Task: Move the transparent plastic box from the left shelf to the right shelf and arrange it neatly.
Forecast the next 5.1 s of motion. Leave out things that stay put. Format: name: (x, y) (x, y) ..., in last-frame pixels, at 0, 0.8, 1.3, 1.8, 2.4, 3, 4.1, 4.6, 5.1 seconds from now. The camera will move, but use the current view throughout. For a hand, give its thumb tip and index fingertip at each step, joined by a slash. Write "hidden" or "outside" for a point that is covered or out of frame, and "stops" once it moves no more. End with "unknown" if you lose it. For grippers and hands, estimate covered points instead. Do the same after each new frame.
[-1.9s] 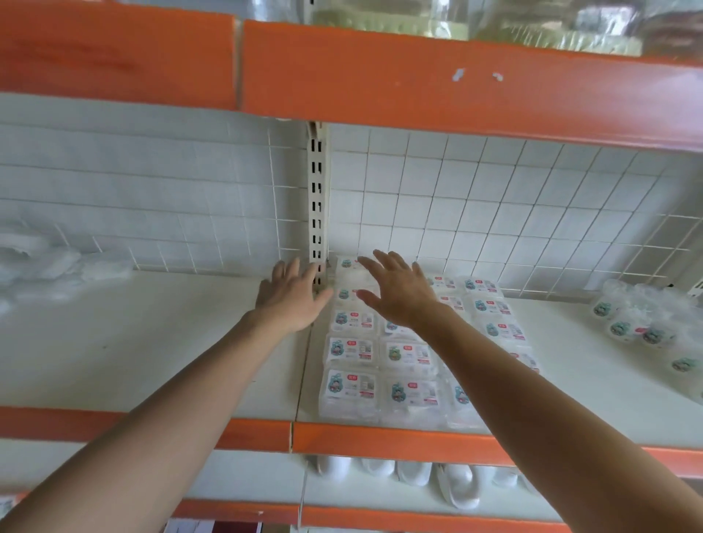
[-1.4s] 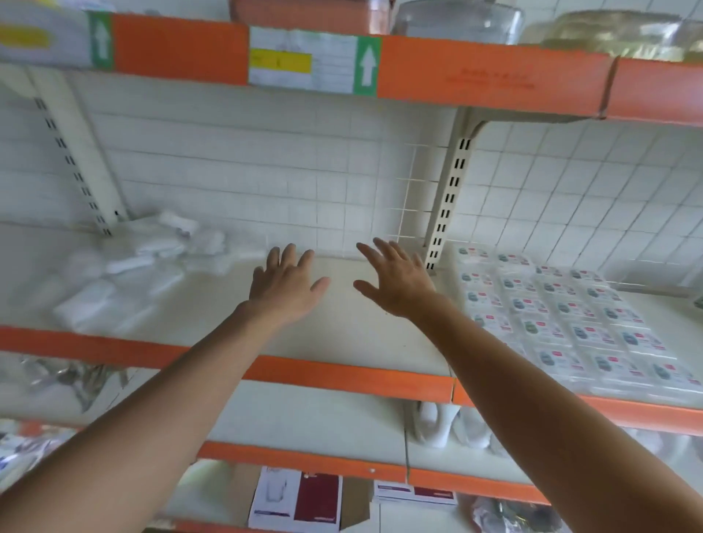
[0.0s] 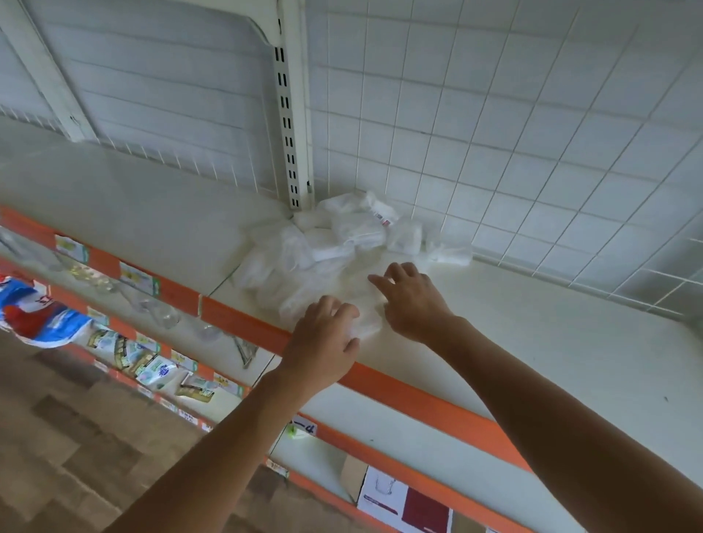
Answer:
transparent plastic box: (360, 320) (484, 360) outside outside outside stops
transparent plastic box: (366, 286) (544, 363) outside outside outside outside outside outside outside
left hand: (357, 334)/(358, 308) (476, 374)/(479, 346) outside outside outside outside outside outside outside
right hand: (387, 299)/(371, 271) (539, 374)/(557, 341) outside outside outside outside outside outside outside

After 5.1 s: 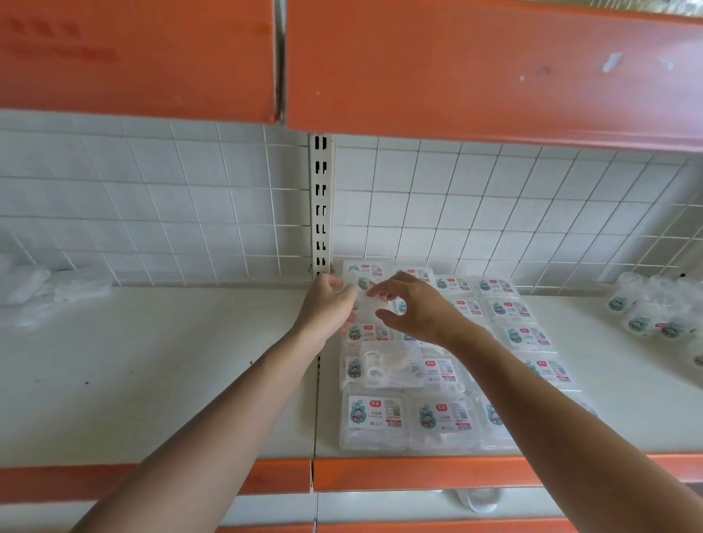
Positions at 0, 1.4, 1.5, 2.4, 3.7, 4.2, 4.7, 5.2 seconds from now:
transparent plastic box: (392, 365) (392, 365) (392, 365) (396, 339) (402, 311) (414, 310) (420, 297) (416, 299)
left hand: (353, 286)/(345, 283) (348, 303)/(350, 286) (350, 304)/(347, 282) (397, 363)/(395, 308) (390, 314)/(381, 299) (412, 305)/(405, 302) (382, 312)/(382, 286) (381, 310)/(381, 290)
right hand: (377, 313)/(368, 294) (370, 306)/(367, 286) (370, 308)/(368, 286) (410, 355)/(405, 315) (417, 325)/(414, 290) (402, 330)/(404, 290) (423, 311)/(411, 282) (414, 311)/(403, 293)

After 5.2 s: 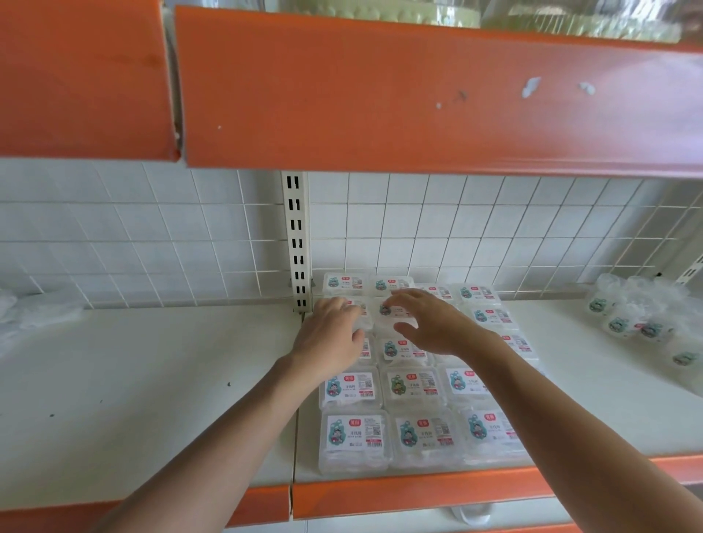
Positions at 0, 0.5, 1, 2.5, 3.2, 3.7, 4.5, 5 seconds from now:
transparent plastic box: hidden hidden hidden hidden outside outside (23, 378) (161, 389)
transparent plastic box: (49, 309) (49, 309) (49, 309) (49, 309) (49, 309) (49, 309) (80, 343) (199, 351)
left hand: (360, 324)/(360, 303) (355, 304)/(350, 284) (364, 309)/(350, 285) (131, 376)/(109, 336) outside outside outside/(4, 375) (138, 412)/(141, 379)
right hand: (394, 323)/(383, 304) (396, 312)/(388, 295) (397, 313)/(389, 295) (188, 371)/(187, 319) (5, 386)/(7, 338) (32, 353)/(30, 306) (61, 361)/(82, 339) (176, 371)/(199, 335)

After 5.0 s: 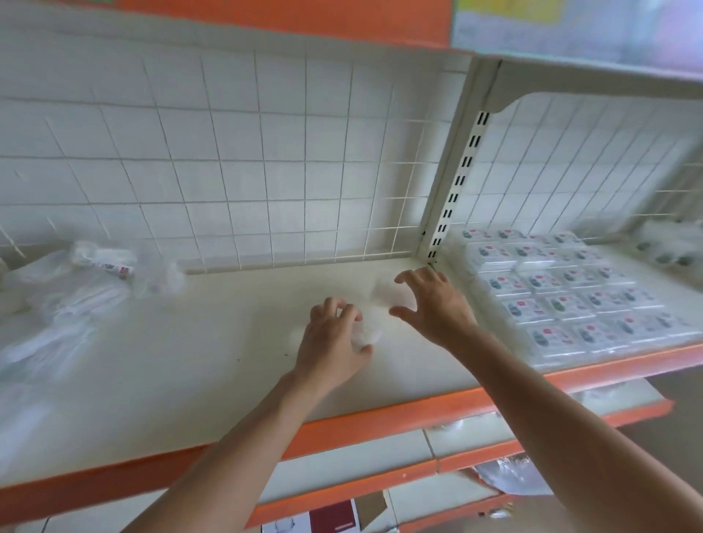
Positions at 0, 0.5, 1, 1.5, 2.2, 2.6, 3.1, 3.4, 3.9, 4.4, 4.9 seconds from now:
transparent plastic box: (360, 329) (442, 323) (415, 315) (415, 315) (415, 315) (415, 315) (415, 315) (415, 315) (415, 315) (415, 315) (411, 319)
transparent plastic box: (394, 292) (505, 292) (509, 287) (511, 269) (520, 276) (515, 275) (514, 277) (509, 278) (504, 276) stops
left hand: (368, 343)/(358, 318) (469, 332)/(449, 314) (504, 285)/(489, 278) (498, 264)/(503, 267) (526, 273)/(511, 251) (531, 279)/(512, 273) (531, 275)/(507, 262) (501, 278)/(495, 269) (504, 281)/(494, 272) (484, 288)/(466, 268) (476, 319)/(436, 288)
right hand: (391, 307)/(398, 278) (514, 308)/(510, 264) (521, 308)/(515, 263) (524, 286)/(524, 241) (547, 299)/(535, 258) (544, 282)/(531, 256) (535, 295)/(529, 261) (533, 290)/(519, 264) (527, 287)/(511, 267) (514, 294)/(497, 260) (487, 306)/(470, 268)

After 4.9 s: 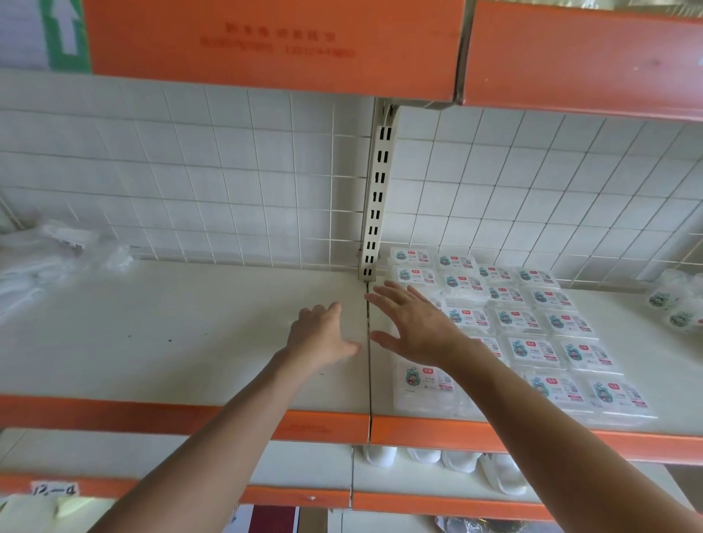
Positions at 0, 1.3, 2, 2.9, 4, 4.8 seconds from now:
transparent plastic box: (319, 333) (459, 290) (468, 287) (473, 311) (470, 309) (477, 315)
left hand: (363, 343)/(338, 305) (451, 268)/(455, 275) (479, 280)/(457, 274) (432, 322)/(436, 294) (437, 314)/(426, 280) (388, 319)/(363, 278)
right hand: (367, 330)/(364, 287) (445, 310)/(457, 260) (473, 301)/(476, 270) (485, 328)/(469, 308) (468, 317)/(461, 292) (413, 324)/(408, 283)

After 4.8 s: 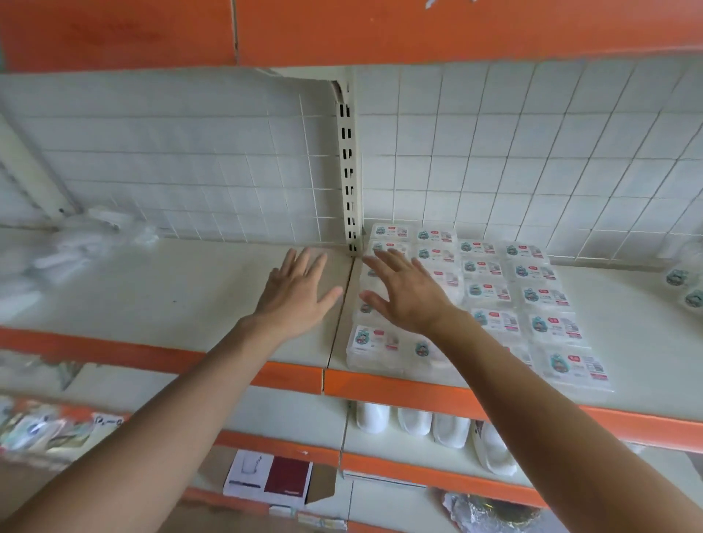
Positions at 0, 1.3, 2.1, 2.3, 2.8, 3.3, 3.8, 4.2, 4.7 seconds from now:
transparent plastic box: hidden outside outside (12, 297) (67, 298) (169, 297) (325, 299) (395, 293) (440, 291)
transparent plastic box: hidden hidden outside outside (30, 299) (146, 308) (353, 334) (430, 331) (483, 331)
left hand: (339, 284)/(322, 248) outside outside/(6, 300) (8, 319)/(19, 307) (57, 318)/(67, 298) (159, 316)/(166, 289) (320, 323)/(320, 284) (390, 314)/(394, 273) (436, 315)/(436, 270)
right hand: (362, 290)/(365, 253) (32, 298)/(38, 266) (36, 295)/(44, 280) (61, 293)/(75, 283) (106, 313)/(130, 289) (213, 320)/(234, 289) (389, 341)/(406, 305) (458, 348)/(464, 313) (481, 321)/(485, 285)

